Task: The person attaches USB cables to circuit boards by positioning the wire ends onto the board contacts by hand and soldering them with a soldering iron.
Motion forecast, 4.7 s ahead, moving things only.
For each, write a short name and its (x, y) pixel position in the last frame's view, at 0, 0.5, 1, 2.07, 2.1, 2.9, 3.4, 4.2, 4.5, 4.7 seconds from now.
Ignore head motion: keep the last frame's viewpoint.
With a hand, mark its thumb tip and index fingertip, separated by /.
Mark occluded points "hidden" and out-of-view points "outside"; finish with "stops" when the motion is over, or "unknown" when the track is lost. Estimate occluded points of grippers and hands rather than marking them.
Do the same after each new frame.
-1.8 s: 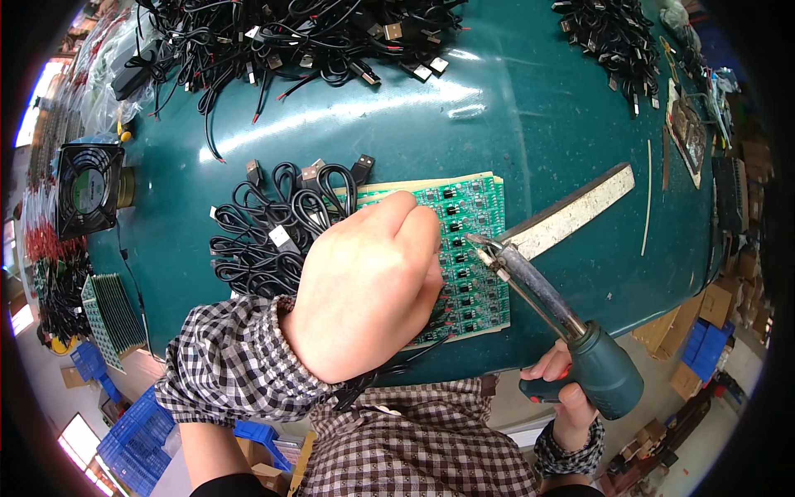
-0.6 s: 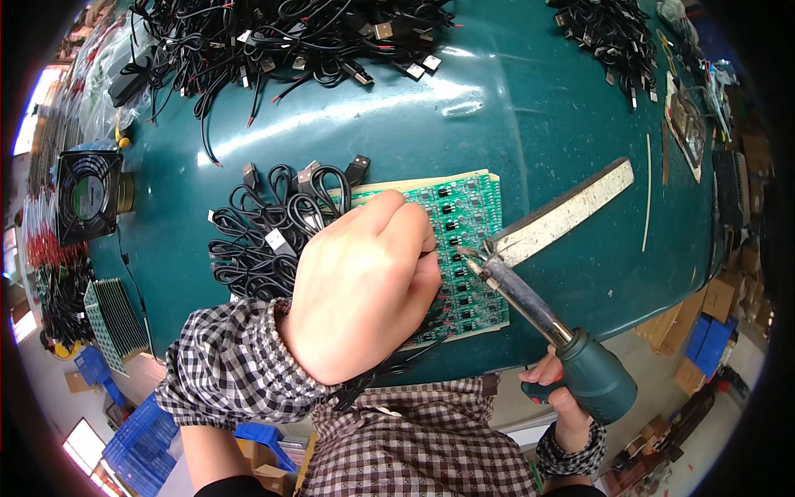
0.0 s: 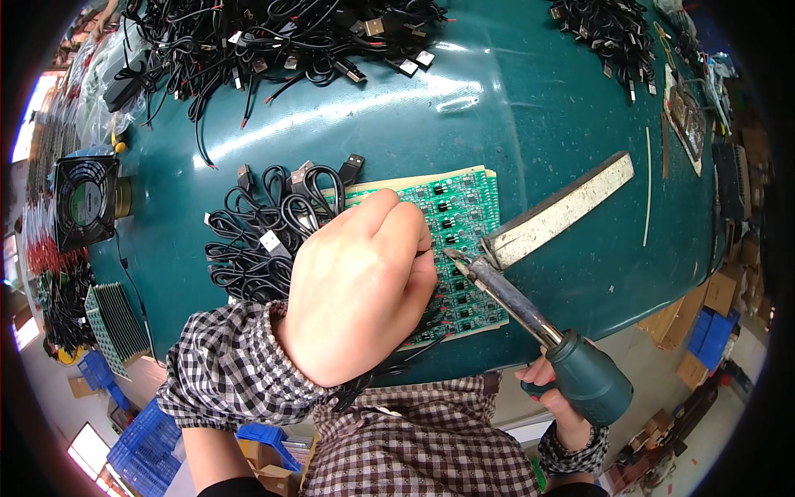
green soldering gun: (565, 347) (562, 348) (559, 348) (568, 346) (570, 346) (647, 219) (644, 217) (643, 210) (651, 212) (651, 217)
black coiled USB cable: hidden hidden hidden hidden hidden hidden (327, 72) (472, 12) (517, 23) (513, 14)
right hand: (526, 396)/(533, 373) (524, 398)/(538, 352) (522, 402)/(531, 363) (526, 400)/(534, 369) (528, 400)/(535, 369) (661, 249)/(625, 224) (656, 246)/(621, 224) (656, 239)/(621, 216) (662, 239)/(630, 216) (659, 239)/(632, 218)

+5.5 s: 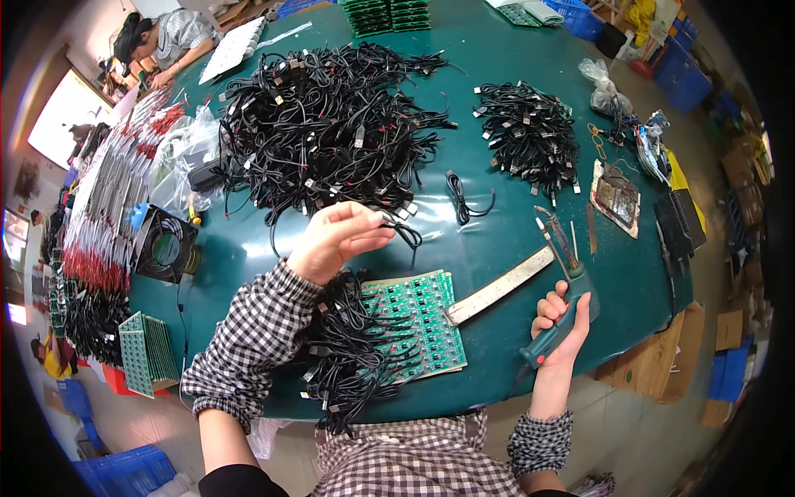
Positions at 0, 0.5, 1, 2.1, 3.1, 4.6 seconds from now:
green soldering gun: (578, 278) (579, 274) (571, 282) (521, 296) (519, 326) (591, 229)
black coiled USB cable: (402, 232) (378, 257) (349, 267) (434, 374) (441, 380) (349, 279)
left hand: (371, 215)/(377, 221) (365, 242)/(378, 229) (373, 256)/(370, 245) (450, 356)/(445, 356) (449, 368)/(443, 366) (399, 304)/(395, 298)
right hand: (590, 293)/(563, 285) (591, 291)/(564, 283) (576, 310)/(549, 293) (466, 348)/(487, 316) (459, 355)/(468, 346) (597, 261)/(566, 236)

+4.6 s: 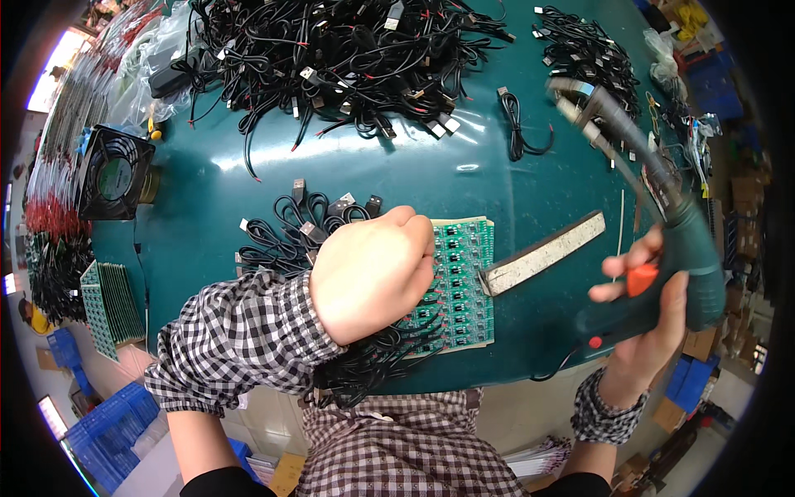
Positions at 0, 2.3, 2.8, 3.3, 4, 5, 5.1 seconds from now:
green soldering gun: (683, 230) (556, 336) (555, 336) (559, 335) (563, 331) (552, 346) (554, 345)
right hand: (685, 273)/(648, 222) (524, 381)/(538, 338) (522, 382)/(537, 340) (528, 379)/(543, 338) (550, 373)/(538, 333) (523, 388)/(533, 350) (523, 389)/(534, 350)

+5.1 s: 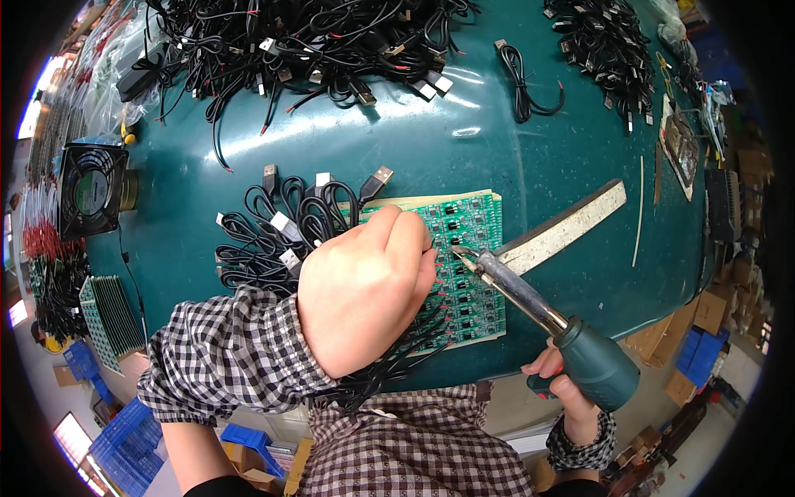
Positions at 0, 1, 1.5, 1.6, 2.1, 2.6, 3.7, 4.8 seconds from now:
green soldering gun: (573, 335) (567, 336) (566, 336) (566, 336) (569, 337) (625, 289) (643, 258) (643, 255)
right hand: (538, 387)/(550, 340) (535, 384)/(547, 343) (533, 383)/(546, 339) (533, 382)/(547, 338) (532, 384)/(545, 341) (626, 324)/(596, 293) (648, 277)/(625, 259) (646, 273)/(622, 257)

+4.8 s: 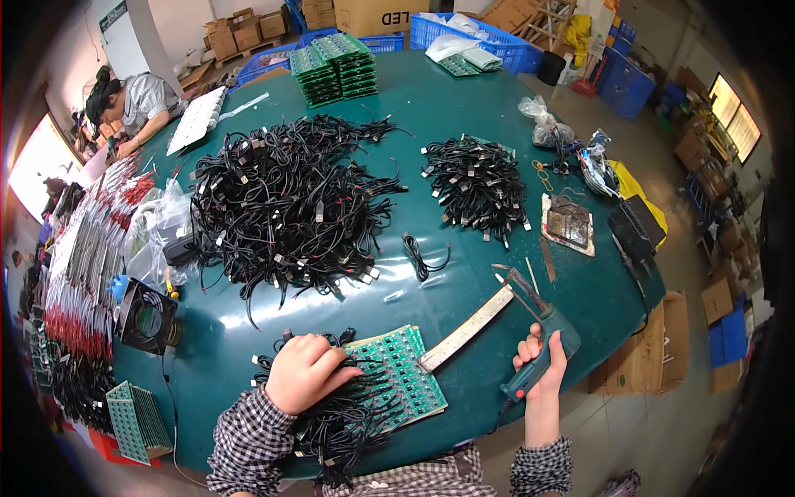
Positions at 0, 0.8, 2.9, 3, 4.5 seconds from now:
green soldering gun: (551, 319) (555, 315) (557, 316) (556, 316) (449, 301)
black coiled USB cable: (416, 258) (416, 258) (344, 303) (335, 306) (402, 403)
left hand: (356, 374)/(340, 358) (349, 369)/(333, 351) (353, 274)/(350, 268) (342, 274)/(338, 266) (418, 396)/(412, 392)
right hand: (559, 329)/(536, 329) (565, 326)/(542, 325) (566, 325)/(543, 323) (566, 325)/(543, 322) (430, 357)/(432, 320)

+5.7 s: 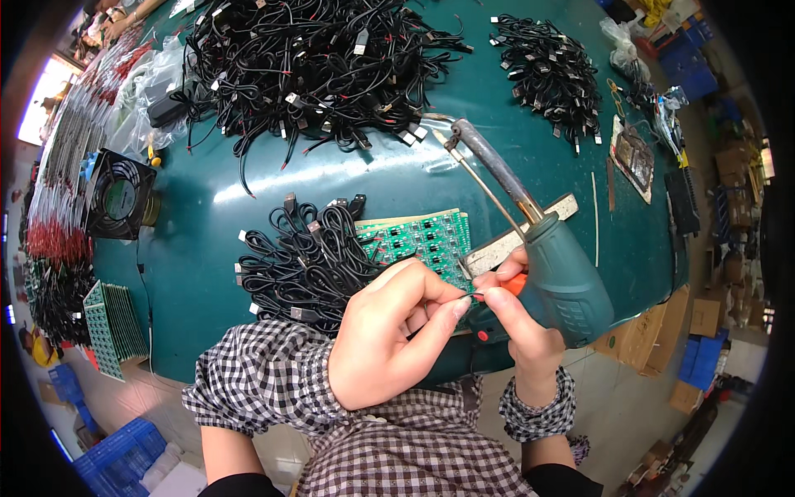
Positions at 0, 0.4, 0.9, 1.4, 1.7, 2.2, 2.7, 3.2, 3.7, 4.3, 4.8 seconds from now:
green soldering gun: (547, 234) (533, 219) (565, 224) (570, 237) (571, 258) (553, 300) (546, 306) (539, 311) (535, 312) (532, 314) (530, 316)
black coiled USB cable: (447, 326) (467, 330) (362, 266) (339, 214) stops
left hand: (455, 309)/(448, 303) (471, 320)/(465, 311) (367, 258)/(357, 258) (402, 240)/(397, 233) (401, 245)/(395, 236) stops
right hand: (487, 293)/(505, 251) (486, 288)/(502, 241) (543, 272)/(543, 239) (554, 284)/(549, 253) (568, 299)/(546, 271) (543, 341)/(529, 303) (529, 348)/(520, 313) (515, 358)/(523, 317) (510, 357)/(518, 319) (507, 358)/(518, 319) (502, 363)/(517, 323)

